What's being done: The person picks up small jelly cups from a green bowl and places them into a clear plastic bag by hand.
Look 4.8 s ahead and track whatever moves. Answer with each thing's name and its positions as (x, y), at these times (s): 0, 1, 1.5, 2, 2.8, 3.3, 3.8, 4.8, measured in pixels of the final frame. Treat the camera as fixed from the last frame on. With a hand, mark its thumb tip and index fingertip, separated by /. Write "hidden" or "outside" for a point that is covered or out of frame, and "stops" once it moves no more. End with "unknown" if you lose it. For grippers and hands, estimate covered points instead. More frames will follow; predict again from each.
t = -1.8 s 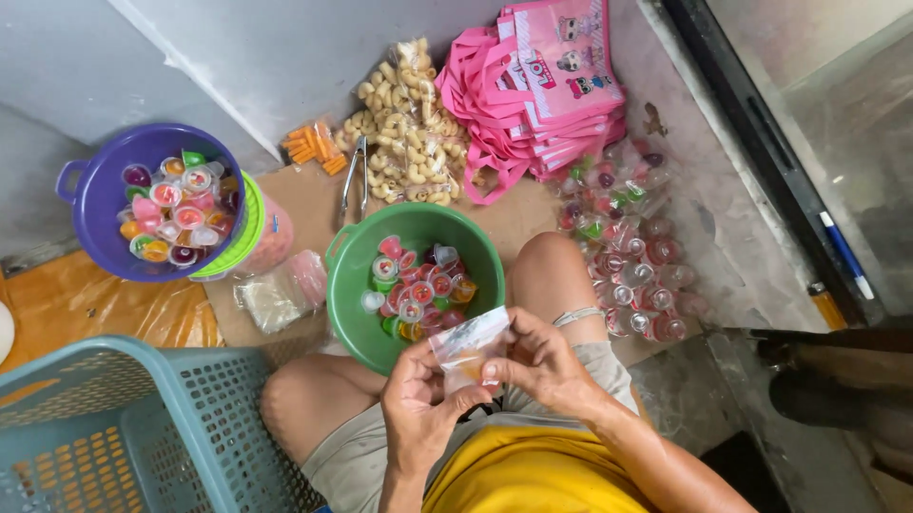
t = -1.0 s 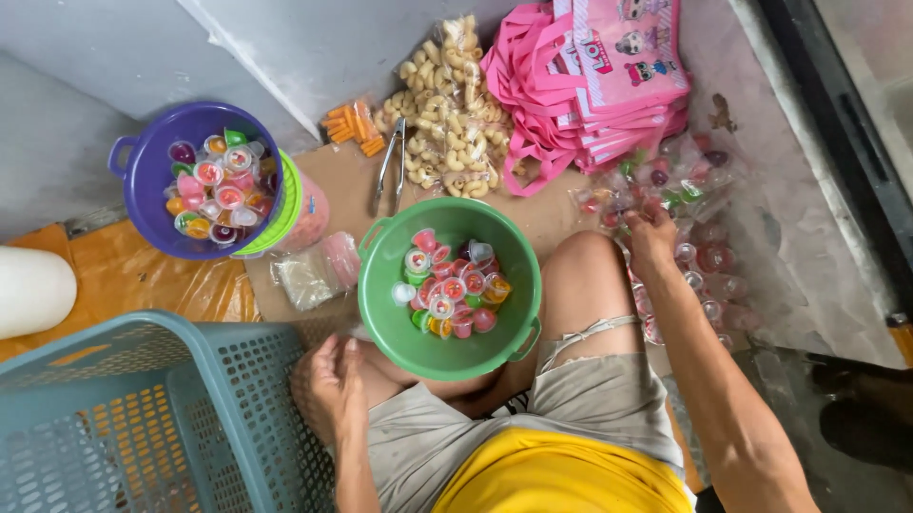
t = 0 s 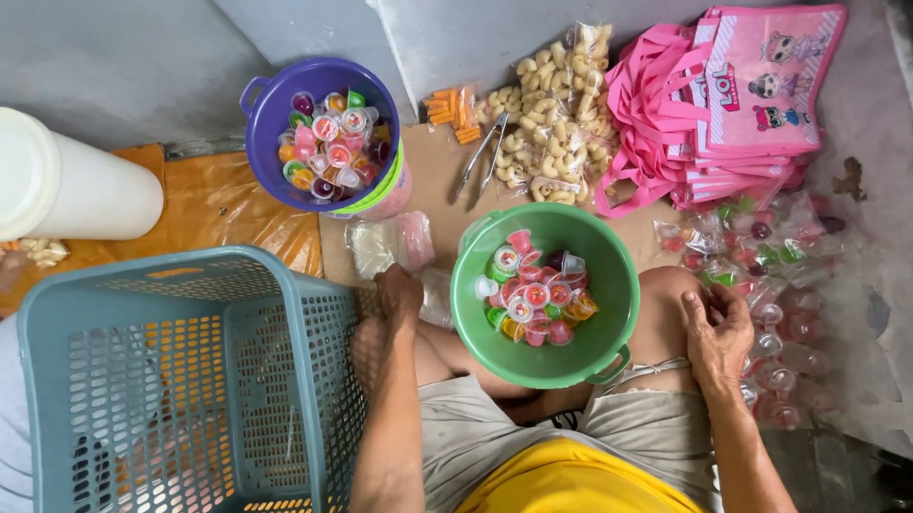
small clear plastic bag: hidden (464, 375) (424, 346) (433, 341) (426, 352) (425, 347) (445, 348) (442, 342)
green jelly cup: (499, 272) (499, 272) (501, 288) (504, 309) (446, 336) (446, 333) (463, 337) (450, 330)
orange jelly cup: (512, 329) (512, 329) (512, 329) hidden hidden (502, 307) (493, 349) (466, 350)
left hand: (410, 281)/(409, 278) (495, 394)/(462, 352) (442, 350)/(428, 334) (449, 343)/(438, 332) (451, 359)/(428, 329) (450, 357)/(426, 319) (472, 362)/(450, 325) (446, 354)/(454, 333)
right hand: (688, 298)/(713, 287) (509, 377)/(518, 355) (505, 262)/(504, 256) (524, 316)/(523, 325) (522, 313)/(523, 313) (518, 322)/(502, 304) (508, 360)/(488, 345) (524, 266)/(516, 257)

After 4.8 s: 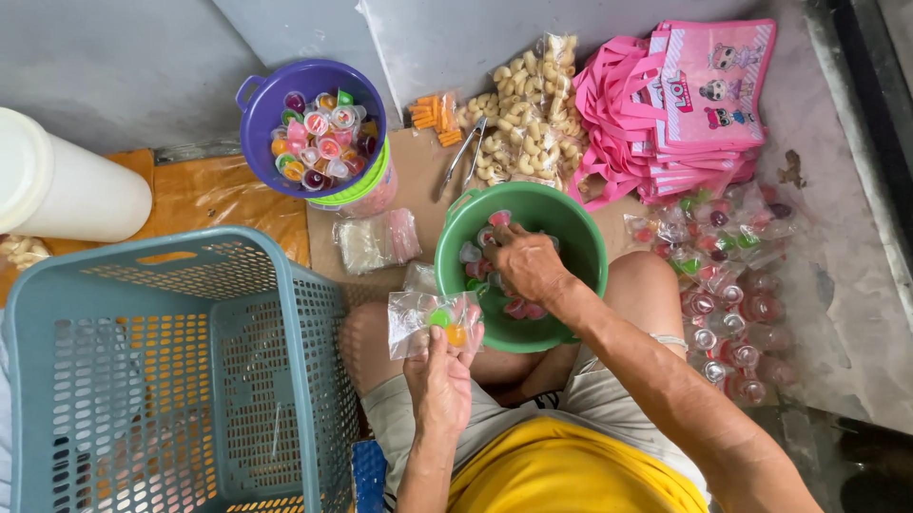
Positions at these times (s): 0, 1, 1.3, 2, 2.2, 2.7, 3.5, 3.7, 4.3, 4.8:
small clear plastic bag: (432, 323) (454, 331) (464, 347) (480, 376) (481, 375) (469, 359) (466, 348) (463, 348) (467, 346) (473, 351)
green jelly cup: (439, 318) (464, 324) (474, 339) (489, 374) (493, 370) (472, 352) (458, 358) stops
orange jelly cup: (455, 335) (480, 342) (492, 355) (499, 396) (505, 392) (495, 361) (489, 350) (486, 351) (481, 355) (482, 364)
pink jelly cup: hidden (486, 314) (497, 329) (521, 374) (518, 369) (490, 337) (472, 337) (471, 337) (475, 336) (477, 342)
left hand: (437, 334)/(443, 315) (460, 335)/(476, 317) (476, 355)/(489, 340) (479, 381)/(493, 376) (488, 380)/(494, 371) (486, 364)/(482, 361) (475, 359)/(468, 327) (472, 359)/(470, 325) (457, 363)/(459, 338) (462, 363)/(474, 327)
right hand: (506, 258)/(498, 250) (506, 334)/(503, 316) (511, 344)/(511, 333) (544, 386)/(540, 381) (536, 382)/(530, 374) (515, 351)/(503, 340) (504, 359)/(506, 352) (506, 355)/(504, 357) (505, 363)/(497, 359) (505, 356)/(492, 348)

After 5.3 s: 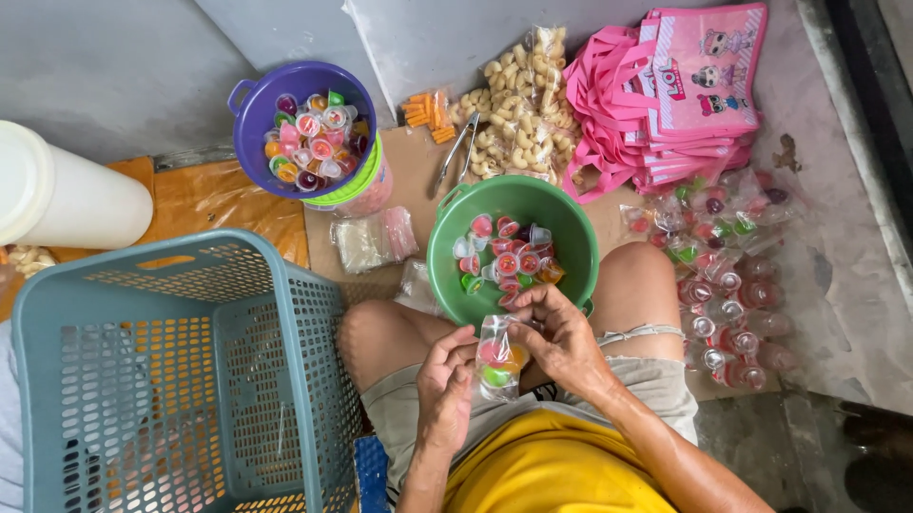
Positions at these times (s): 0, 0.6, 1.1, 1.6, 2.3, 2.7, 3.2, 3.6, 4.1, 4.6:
small clear plastic bag: (499, 358) (500, 319) (505, 321) (508, 323) (507, 330) (505, 335) (500, 335) (498, 333) (507, 326) (557, 334)
green jelly cup: (495, 376) (510, 342) (513, 341) (516, 343) (518, 349) (510, 352) (507, 354) (504, 351) (514, 345) (565, 370)
orange jelly cup: (515, 358) (514, 322) (518, 321) (521, 325) (520, 332) (517, 331) (515, 333) (512, 330) (521, 328) (567, 353)
pink jelly cup: (491, 352) (491, 331) (492, 329) (496, 331) (502, 338) (497, 340) (490, 339) (488, 334) (496, 334) (543, 354)
left hand: (467, 373)/(470, 330) (480, 320)/(473, 294) (483, 306)/(466, 289) (488, 306)/(469, 285) (509, 318)/(470, 279) (500, 311)/(465, 282) (480, 313)/(452, 285) (469, 309)/(445, 290) (471, 311)/(452, 296) (523, 318)/(503, 292)
right hand: (513, 332)/(516, 308) (520, 299)/(529, 287) (520, 288)/(526, 278) (518, 294)/(532, 270) (509, 305)/(526, 274) (515, 302)/(525, 274) (521, 302)/(540, 279) (525, 298)/(540, 281) (539, 294)/(556, 282) (573, 342)/(570, 312)

